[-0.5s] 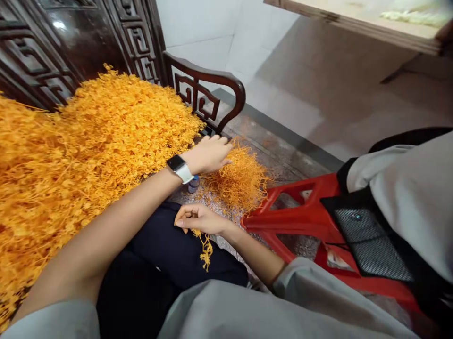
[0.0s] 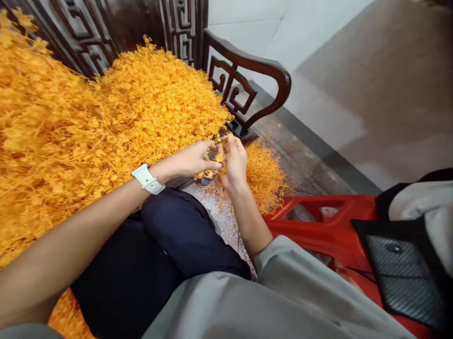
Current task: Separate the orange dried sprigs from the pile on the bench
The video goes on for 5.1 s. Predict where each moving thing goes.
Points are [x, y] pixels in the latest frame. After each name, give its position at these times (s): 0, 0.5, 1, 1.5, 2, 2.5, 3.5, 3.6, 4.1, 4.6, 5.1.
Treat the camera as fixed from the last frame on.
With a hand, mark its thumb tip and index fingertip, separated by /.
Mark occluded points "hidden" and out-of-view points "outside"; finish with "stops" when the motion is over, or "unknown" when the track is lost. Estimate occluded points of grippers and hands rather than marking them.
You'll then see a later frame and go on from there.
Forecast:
orange dried sprig: [215, 160] [188, 132] [179, 124] [178, 224] [217, 134] [215, 170] [209, 155] [226, 132] [240, 148] hidden hidden
left hand: [224, 172]/[220, 161] [185, 141]/[169, 142] [175, 124]/[164, 126] [113, 79]/[107, 81] [217, 138]/[204, 152] [159, 97]/[155, 83] [175, 103]/[176, 119] [220, 125]/[201, 144] [207, 156]/[195, 156] [154, 101]/[153, 89] [155, 133]/[155, 133]
right hand: [230, 131]/[225, 142] [210, 111]/[201, 123] [182, 118]/[185, 126] [171, 213]/[177, 208] [223, 134]/[225, 138] [221, 168]/[222, 165] [222, 147]/[222, 147] [227, 134]/[229, 135] [242, 148]/[259, 144] [275, 148]/[266, 154] [235, 154]/[231, 160]

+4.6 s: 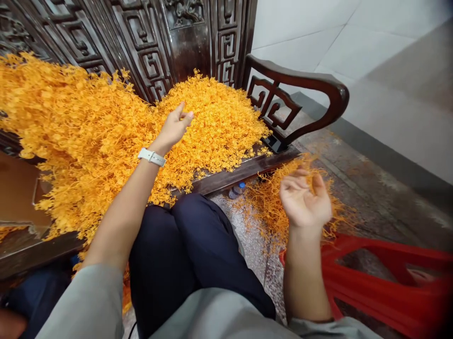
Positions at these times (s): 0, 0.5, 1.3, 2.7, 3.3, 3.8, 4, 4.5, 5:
orange branching dried sprig: hidden hidden hidden hidden hidden [195, 104] [225, 111] [170, 142] [157, 156]
left hand: [194, 119]/[195, 110] [192, 145]/[191, 144] [191, 150]/[191, 149] [160, 157]/[167, 159] [158, 152]/[142, 128] [152, 156]/[142, 136] [147, 156]/[140, 138] [168, 148]/[171, 148] [156, 147]/[158, 157]
right hand: [316, 169]/[303, 175] [265, 171]/[262, 176] [250, 160]/[250, 161] [270, 148]/[265, 152] [153, 136]/[159, 139] [195, 88]/[196, 104] [226, 84]/[227, 95] [169, 117]/[167, 127] [154, 149]/[160, 154]

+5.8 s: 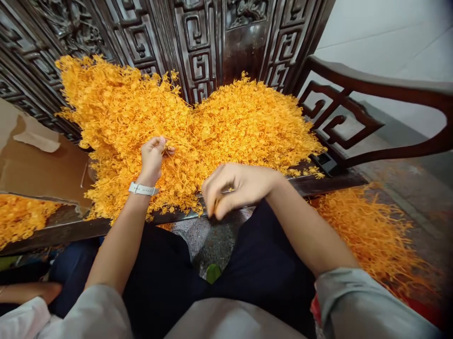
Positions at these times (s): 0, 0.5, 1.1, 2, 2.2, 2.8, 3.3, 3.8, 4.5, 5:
orange branching dried sprig: [170, 151] [187, 152] [184, 155] [201, 163] [191, 164] [179, 160] [195, 154] [193, 159] [163, 157] [178, 172]
left hand: [167, 137]/[167, 143] [187, 138]/[189, 144] [180, 139]/[173, 144] [200, 149]/[193, 152] [194, 150]/[188, 154] [176, 135]/[176, 144] [183, 140]/[178, 148] [179, 139]/[168, 143] [148, 135]/[152, 142] [169, 149]/[162, 145]
right hand: [216, 225]/[211, 217] [201, 149]/[204, 150] [190, 164]/[194, 163] [197, 160]/[207, 161] [194, 180]/[209, 181] [219, 131]/[219, 134] [205, 138]/[216, 151] [252, 103]/[255, 125] [215, 132]/[210, 143] [187, 195]/[211, 198]

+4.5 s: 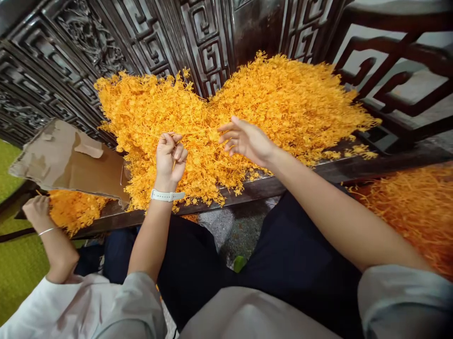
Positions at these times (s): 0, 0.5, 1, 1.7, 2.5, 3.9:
orange branching dried sprig: [181, 151] [196, 162] [154, 152] [212, 161] [219, 165] [223, 176]
left hand: [167, 132]/[171, 137] [187, 143]/[180, 140] [146, 132]/[144, 134] [196, 138]/[199, 139] [222, 154]/[216, 160] [214, 164]/[207, 165]
right hand: [228, 119]/[224, 131] [205, 180]/[228, 183] [229, 253]/[232, 252] [210, 160]/[214, 163] [220, 128]/[234, 138] [276, 84]/[280, 102]

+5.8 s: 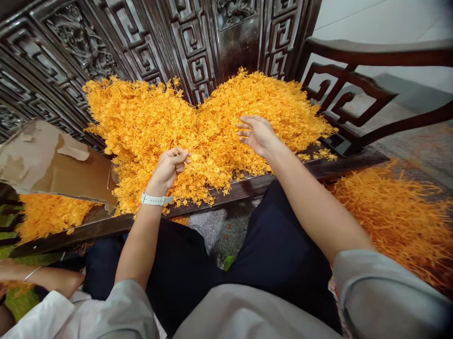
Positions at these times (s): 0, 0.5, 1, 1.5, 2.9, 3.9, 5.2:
orange branching dried sprig: [197, 166] [208, 180] [203, 162] [216, 160] [201, 168] [193, 167] [184, 161]
left hand: [190, 154]/[186, 157] [209, 168]/[205, 171] [198, 147]/[196, 150] [211, 154]/[209, 153] [200, 155]/[194, 155] [181, 142]/[179, 142] [184, 141]/[181, 144]
right hand: [238, 115]/[244, 117] [230, 116]/[229, 126] [214, 133]/[216, 140] [218, 122]/[233, 136] [221, 121]/[229, 133] [192, 146]/[202, 164] [203, 156]/[205, 155]

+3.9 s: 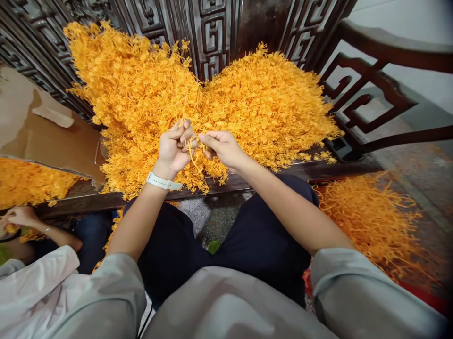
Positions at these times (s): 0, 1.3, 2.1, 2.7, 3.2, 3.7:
orange branching dried sprig: [194, 151] [185, 143] [179, 148] [200, 144] [182, 153] [207, 166]
left hand: [183, 121]/[181, 120] [187, 120]/[183, 123] [176, 126]/[170, 130] [199, 127]/[196, 142] [199, 131]/[189, 149] [225, 150]/[209, 161]
right hand: [197, 126]/[205, 149] [207, 139]/[208, 140] [280, 91]/[288, 85] [225, 113]/[233, 133] [293, 71]/[274, 87] [253, 85]/[241, 112]

